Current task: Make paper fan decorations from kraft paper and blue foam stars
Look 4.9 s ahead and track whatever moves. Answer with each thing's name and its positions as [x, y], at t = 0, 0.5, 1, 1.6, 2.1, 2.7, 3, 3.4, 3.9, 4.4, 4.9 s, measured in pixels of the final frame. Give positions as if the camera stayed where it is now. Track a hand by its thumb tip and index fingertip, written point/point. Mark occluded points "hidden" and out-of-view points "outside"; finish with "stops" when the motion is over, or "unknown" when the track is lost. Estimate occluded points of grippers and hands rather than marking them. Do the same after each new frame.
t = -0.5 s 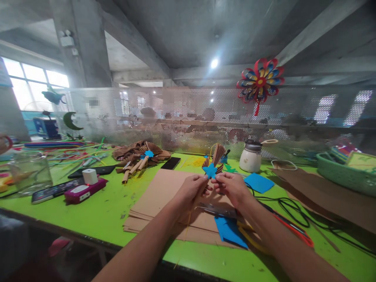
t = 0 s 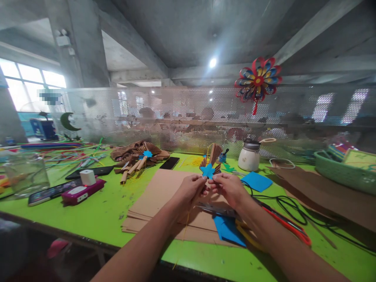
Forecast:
kraft paper fan with blue star: [207, 174] [210, 174] [211, 176] [206, 171] [207, 170] [196, 165] [191, 161] [190, 162] [194, 163] [192, 166] [203, 170]
left hand: [209, 177]/[207, 183] [212, 178]/[209, 184] [213, 180]/[210, 186] [207, 176]/[206, 182] [208, 178]/[208, 180] [196, 168]/[200, 170] [192, 163]/[193, 166] [193, 164]/[194, 167] [196, 167]/[199, 170] [195, 164]/[196, 172] [204, 169]/[206, 178]
right hand: [212, 178]/[214, 181] [213, 170]/[221, 182] [212, 172]/[222, 184] [211, 171]/[218, 184] [209, 172]/[211, 182] [207, 181]/[200, 175] [198, 197]/[193, 187] [190, 199]/[195, 206] [192, 196]/[193, 201] [189, 201]/[191, 205] [216, 167]/[213, 162]

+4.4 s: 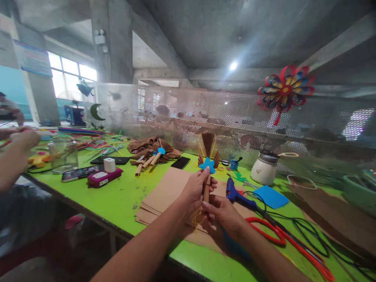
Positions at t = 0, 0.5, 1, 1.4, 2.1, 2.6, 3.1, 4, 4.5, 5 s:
kraft paper fan with blue star: [207, 169] [218, 175] [213, 172] [212, 172] [213, 172] [215, 172] [213, 170] [223, 171] stops
left hand: [210, 167]/[210, 175] [219, 174]/[220, 183] [214, 171]/[218, 180] [212, 170]/[217, 177] [212, 171]/[217, 179] [213, 174]/[217, 179] [215, 172]/[214, 178] [219, 182]/[222, 181] [219, 184]/[221, 179] [221, 186]/[222, 180]
right hand: [202, 204]/[202, 207] [232, 174]/[229, 168] [225, 182]/[226, 181] [221, 184]/[219, 181] [222, 184]/[218, 182] [245, 172]/[235, 176] [235, 175]/[231, 181] [227, 180]/[228, 170] [231, 180]/[234, 170] [233, 177]/[236, 167]

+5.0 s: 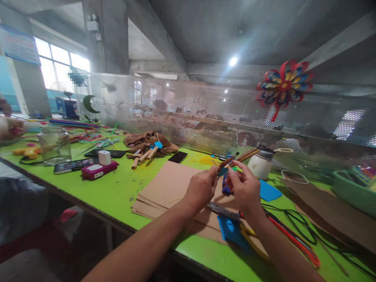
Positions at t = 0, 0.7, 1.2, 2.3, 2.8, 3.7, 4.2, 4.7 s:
kraft paper fan with blue star: [222, 166] [224, 170] [227, 169] [226, 174] [225, 172] [220, 166] [213, 162] [217, 161]
left hand: [217, 179]/[218, 174] [217, 180]/[217, 184] [219, 181]/[221, 177] [211, 180]/[213, 167] [214, 180]/[214, 164] [218, 172]/[207, 162] [214, 167]/[208, 165] [213, 165]/[214, 166]
right hand: [230, 169]/[232, 161] [221, 175]/[219, 166] [226, 171]/[227, 165] [217, 180]/[211, 176] [218, 177]/[210, 174] [233, 167]/[225, 171] [203, 185]/[204, 187] [203, 185]/[203, 186]

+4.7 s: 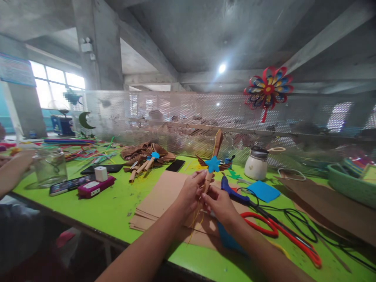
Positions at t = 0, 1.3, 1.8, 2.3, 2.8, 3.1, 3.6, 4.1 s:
kraft paper fan with blue star: [212, 168] [205, 167] [206, 168] [203, 168] [203, 166] [208, 166] [200, 163] [188, 162]
left hand: [208, 172]/[209, 173] [207, 173]/[208, 175] [209, 174]/[208, 173] [207, 172]/[206, 171] [206, 172]/[207, 170] [207, 171]/[209, 172] [198, 168]/[201, 167] [191, 167]/[191, 166]
right hand: [200, 193]/[201, 194] [198, 197]/[200, 198] [199, 200]/[204, 202] [197, 202]/[203, 205] [203, 190]/[208, 200] [208, 190]/[204, 180] [199, 198]/[200, 209] [190, 212]/[189, 208]

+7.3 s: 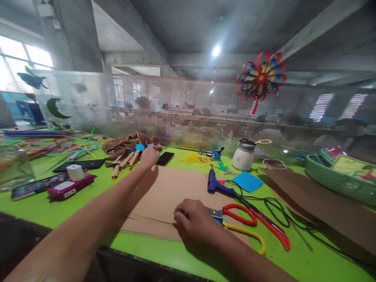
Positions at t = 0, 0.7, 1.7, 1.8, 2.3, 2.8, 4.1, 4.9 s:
scissors with red and yellow handles: [223, 216] [223, 216] [242, 213] [248, 215] stops
blue foam scraps: [216, 217] [216, 217] [216, 217] [216, 217] [218, 224] [238, 204] [213, 196] [246, 180]
left hand: [157, 152]/[157, 151] [189, 166]/[186, 174] [188, 180]/[187, 183] [188, 181]/[186, 184] [189, 181]/[187, 184] [208, 183]/[201, 191] [212, 205]/[214, 201] [210, 204]/[210, 201]
right hand: [178, 215]/[175, 218] [216, 171]/[215, 176] [256, 231]/[244, 212] [263, 229]/[254, 214] [232, 236]/[224, 233] [251, 219]/[247, 217] unknown

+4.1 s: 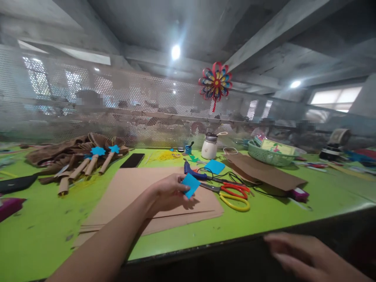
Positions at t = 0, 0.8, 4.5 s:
blue foam scraps: [190, 186] [214, 166] [214, 166]
kraft paper sheet: [154, 196] [154, 196] [174, 185]
left hand: [192, 189]/[194, 186] [190, 191]/[189, 189] [136, 149]/[146, 155]

